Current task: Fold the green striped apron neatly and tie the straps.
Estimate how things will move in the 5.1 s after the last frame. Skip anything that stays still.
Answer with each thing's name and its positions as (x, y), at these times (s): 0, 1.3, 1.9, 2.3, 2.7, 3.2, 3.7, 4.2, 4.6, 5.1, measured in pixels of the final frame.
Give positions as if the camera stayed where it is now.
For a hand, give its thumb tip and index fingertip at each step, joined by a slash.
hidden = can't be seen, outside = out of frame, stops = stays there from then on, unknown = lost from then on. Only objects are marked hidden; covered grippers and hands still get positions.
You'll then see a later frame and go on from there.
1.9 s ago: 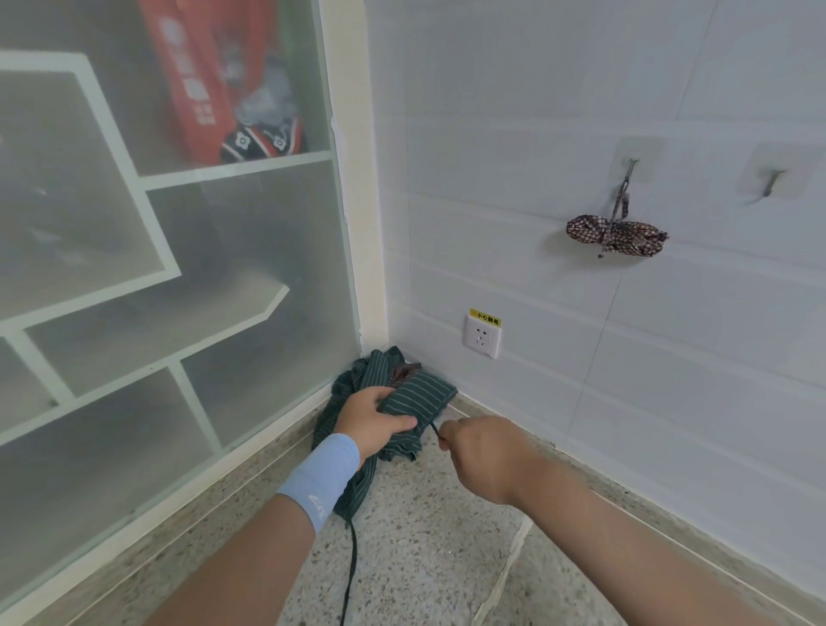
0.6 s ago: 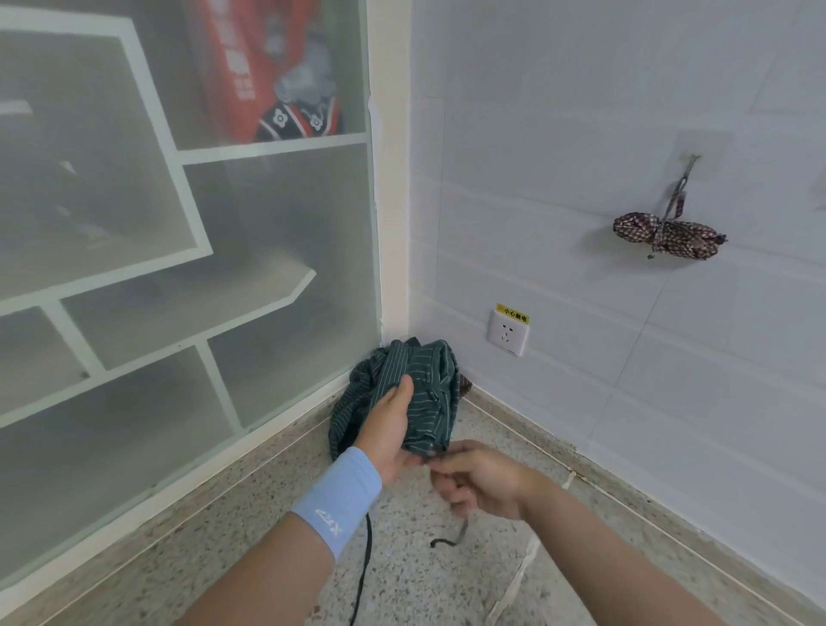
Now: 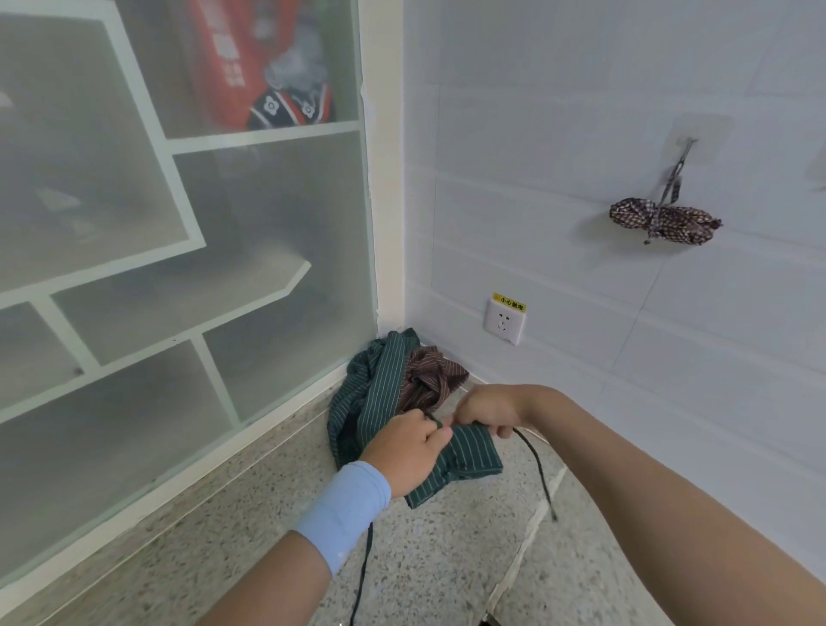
green striped apron: (452, 456) (437, 425) (447, 485) (438, 525) (447, 545) (443, 553) (440, 553) (451, 565) (448, 560) (441, 550)
left hand: (448, 426)/(429, 457) (419, 406)/(436, 392) (434, 475)/(430, 488) (431, 511)/(436, 511) (440, 514)/(440, 520) (444, 530)/(445, 536) (431, 536)/(438, 533) (438, 544)/(438, 541) (425, 541)/(422, 558) (421, 539)/(420, 549)
right hand: (467, 424)/(470, 431) (450, 449)/(453, 461) (444, 463)/(445, 460) (436, 512)/(442, 500) (454, 524)/(451, 525) (450, 525)/(451, 531) (443, 536)/(440, 545) (446, 548)/(446, 548) (446, 537)/(440, 542) (449, 538)/(442, 541)

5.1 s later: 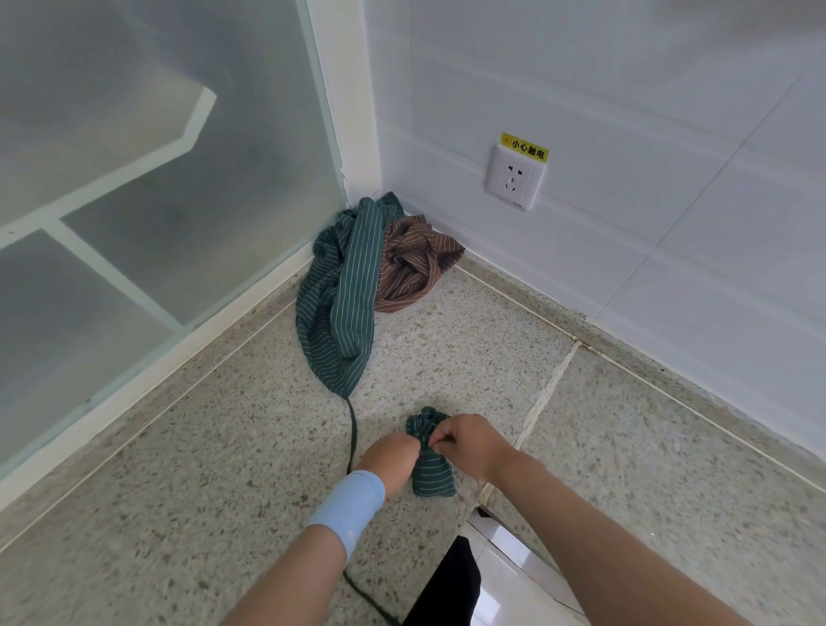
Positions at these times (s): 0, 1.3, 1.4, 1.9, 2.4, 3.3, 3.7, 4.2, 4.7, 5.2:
green striped apron: (430, 456) (428, 441) (426, 440) (427, 446) (430, 447) (437, 460) (452, 458) (451, 464) (445, 466) (433, 448)
left hand: (407, 446)/(406, 460) (391, 437)/(383, 459) (406, 431)/(404, 450) (427, 415)/(426, 428) (435, 436)/(436, 442) (446, 443)/(442, 452) (446, 446)/(452, 446) (443, 459)/(446, 465) (446, 455)/(445, 468) (418, 450)/(429, 459)
right hand: (438, 442)/(432, 444) (441, 439)/(445, 442) (440, 439)/(445, 440) (430, 428)/(436, 433) (432, 424)/(433, 429) (451, 426)/(449, 429) (464, 458)/(453, 451) (450, 466)/(440, 458) (451, 464)/(458, 468) (464, 448)/(461, 459)

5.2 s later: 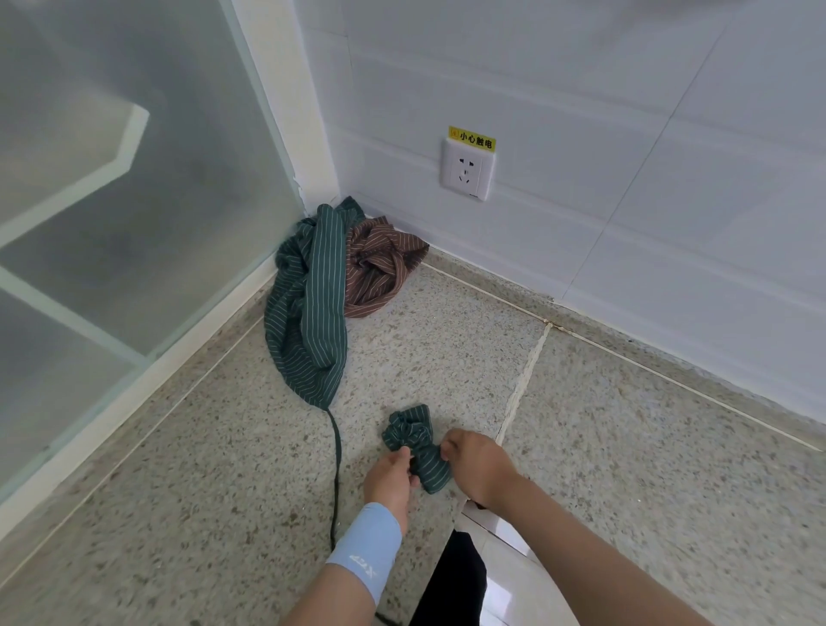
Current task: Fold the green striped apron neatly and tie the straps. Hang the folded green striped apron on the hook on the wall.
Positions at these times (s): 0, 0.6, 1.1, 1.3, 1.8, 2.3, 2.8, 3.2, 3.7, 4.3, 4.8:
green striped apron: (418, 447) (395, 414) (396, 406) (398, 410) (396, 408) (433, 382) (591, 293) (780, 135) outside outside outside
left hand: (404, 451)/(416, 458) (372, 433)/(386, 430) (366, 415)/(374, 417) (364, 410)/(374, 412) (402, 415)/(375, 392) (428, 396)/(427, 366) (641, 295)/(649, 255) outside outside outside outside
right hand: (449, 442)/(447, 454) (406, 418)/(421, 434) (405, 401)/(413, 417) (408, 401)/(411, 417) (413, 369)/(416, 344) (456, 361)/(463, 338) (711, 259)/(689, 281) outside outside outside outside

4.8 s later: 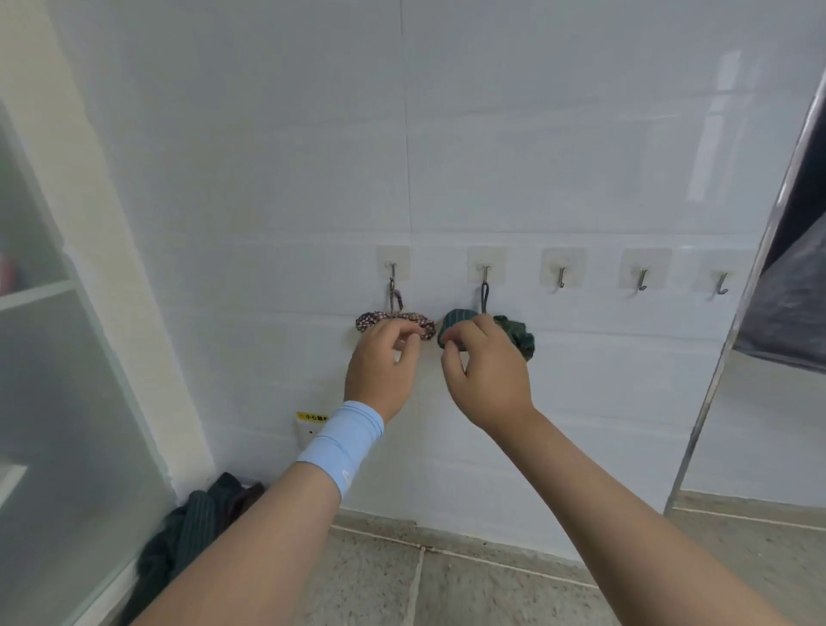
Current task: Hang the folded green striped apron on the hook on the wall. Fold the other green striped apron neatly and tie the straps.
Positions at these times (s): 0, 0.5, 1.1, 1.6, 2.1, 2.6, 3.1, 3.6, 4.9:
green striped apron: (183, 540) (183, 540) (124, 586) outside outside outside outside outside outside
left hand: (413, 336)/(423, 335) (188, 581)/(196, 568) outside outside outside outside/(220, 597) outside/(203, 596) outside outside
right hand: (454, 342)/(446, 341) (241, 575)/(240, 590) outside/(207, 601) outside outside/(220, 593) (200, 606)/(206, 575) (318, 600)/(313, 559) (287, 619)/(285, 604) outside

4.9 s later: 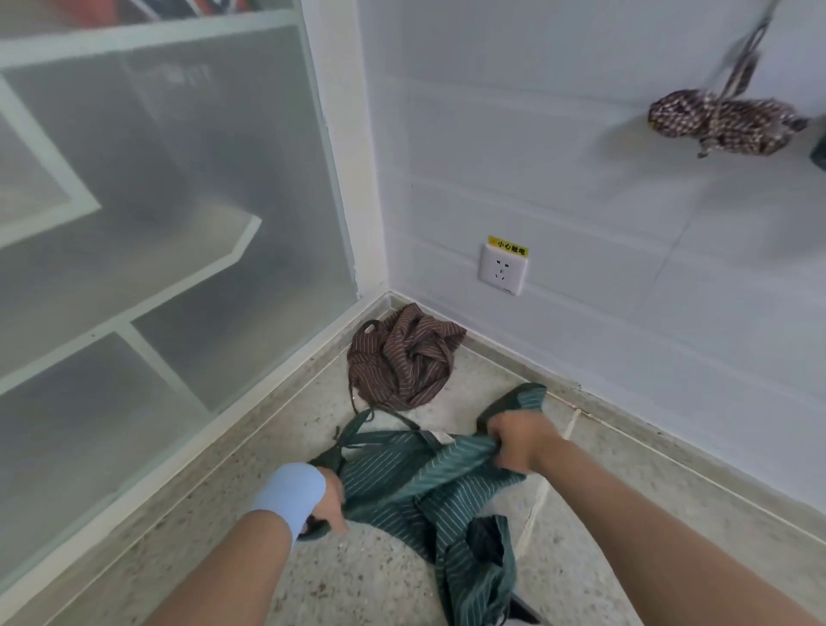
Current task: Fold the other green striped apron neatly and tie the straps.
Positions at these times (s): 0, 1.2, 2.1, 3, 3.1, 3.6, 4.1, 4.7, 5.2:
green striped apron: (439, 490) (446, 502) (476, 485) outside (614, 568) (493, 473) (459, 449) (461, 502) (465, 521)
left hand: (347, 528)/(334, 500) (367, 469)/(365, 473) (450, 368)/(455, 322) (410, 380)/(390, 378) (409, 315)/(366, 336) (388, 323)/(370, 350) (389, 330)/(391, 327) (393, 467)/(400, 454) (425, 477)/(411, 448)
right hand: (502, 457)/(499, 451) (406, 377)/(407, 386) (579, 286)/(558, 291) outside (811, 287)/outside (589, 310)/(590, 328) (490, 323)/(487, 332) (524, 443)/(512, 445) (490, 464)/(490, 433)

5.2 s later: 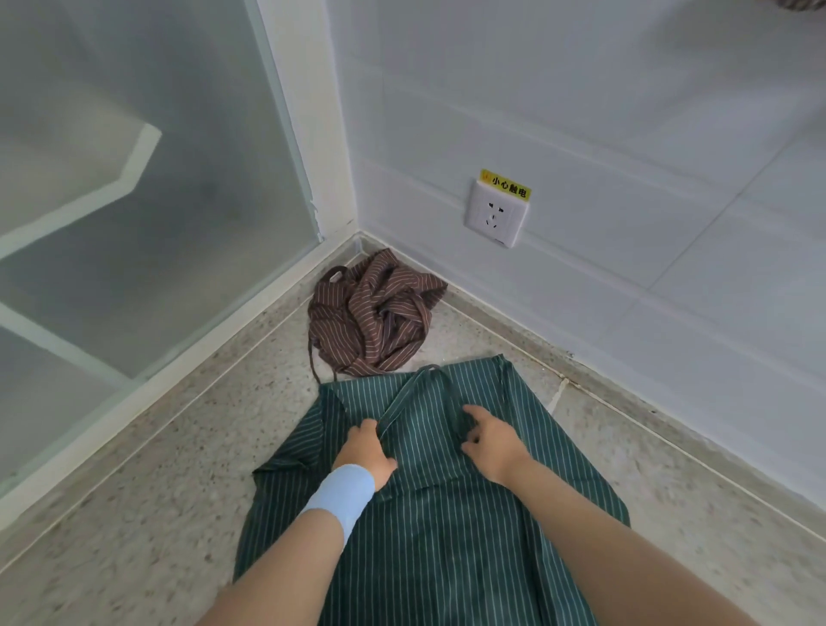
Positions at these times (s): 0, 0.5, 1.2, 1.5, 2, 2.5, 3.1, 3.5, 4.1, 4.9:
green striped apron: (432, 503) (440, 502) (433, 471) (425, 472) (429, 471) (443, 484) (428, 512) (467, 527) (465, 492) (450, 466)
left hand: (390, 456)/(376, 420) (383, 471)/(390, 474) (338, 347)/(332, 352) (360, 399)/(356, 401) (358, 415)/(356, 389) (283, 532)/(273, 533) (273, 590)/(271, 540) (412, 557)/(409, 519) (366, 421)/(378, 404) (321, 431)/(333, 428)
right hand: (464, 443)/(467, 406) (500, 451)/(479, 462) (494, 353)/(489, 341) (473, 400)/(465, 371) (447, 408)/(446, 369) (367, 551)/(350, 508) (351, 587)/(339, 552) (375, 503)/(375, 519) (419, 406)/(414, 382) (368, 437)/(368, 422)

